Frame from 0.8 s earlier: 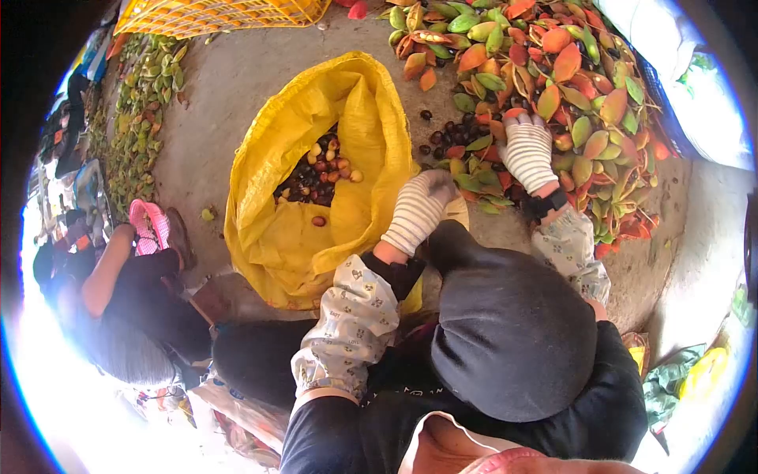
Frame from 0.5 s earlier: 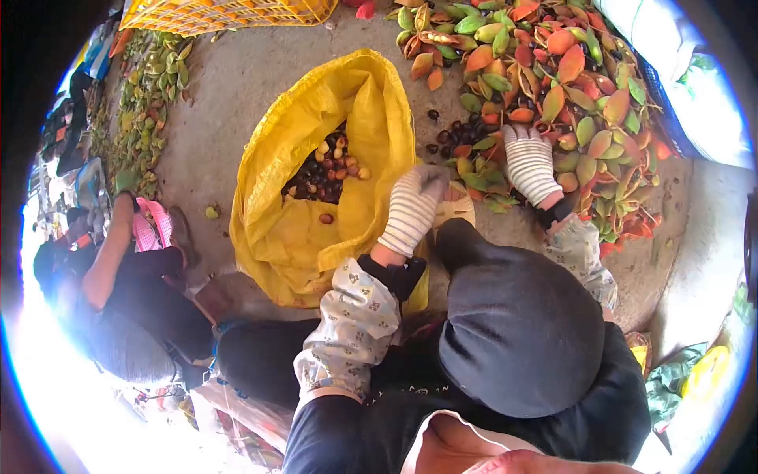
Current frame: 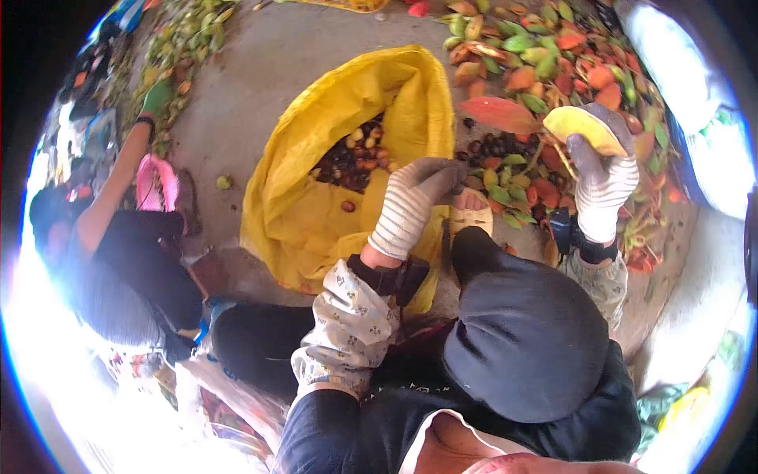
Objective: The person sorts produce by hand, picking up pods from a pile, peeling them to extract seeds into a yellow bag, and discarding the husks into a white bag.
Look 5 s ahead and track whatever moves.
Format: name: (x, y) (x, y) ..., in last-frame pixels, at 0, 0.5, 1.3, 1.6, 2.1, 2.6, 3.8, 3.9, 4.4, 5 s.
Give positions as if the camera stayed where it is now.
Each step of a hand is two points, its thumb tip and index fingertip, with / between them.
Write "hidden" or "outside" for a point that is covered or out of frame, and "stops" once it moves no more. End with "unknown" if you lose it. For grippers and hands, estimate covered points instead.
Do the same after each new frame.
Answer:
cluster of red-orange and yellow pods: (557, 123) (344, 161) (324, 163) (327, 167) (328, 165) (330, 174) (309, 177) (307, 172) (341, 175) (347, 168)
left hand: (453, 174)/(457, 165) (346, 167)/(357, 156) (349, 173)/(343, 164) (337, 175)/(336, 167) (331, 177)/(318, 167) (334, 175)/(329, 157) (326, 169)/(311, 164) (323, 165)/(308, 156) (376, 196)/(373, 176) (335, 166)/(339, 161)
right hand: (569, 135)/(586, 114) (383, 180)/(380, 158) (365, 184)/(343, 173) (363, 183)/(343, 177) (371, 192)/(361, 187) (356, 161)/(352, 149) (368, 185)/(354, 179) (369, 185)/(361, 181) (351, 170)/(333, 152) (351, 167)/(347, 154)

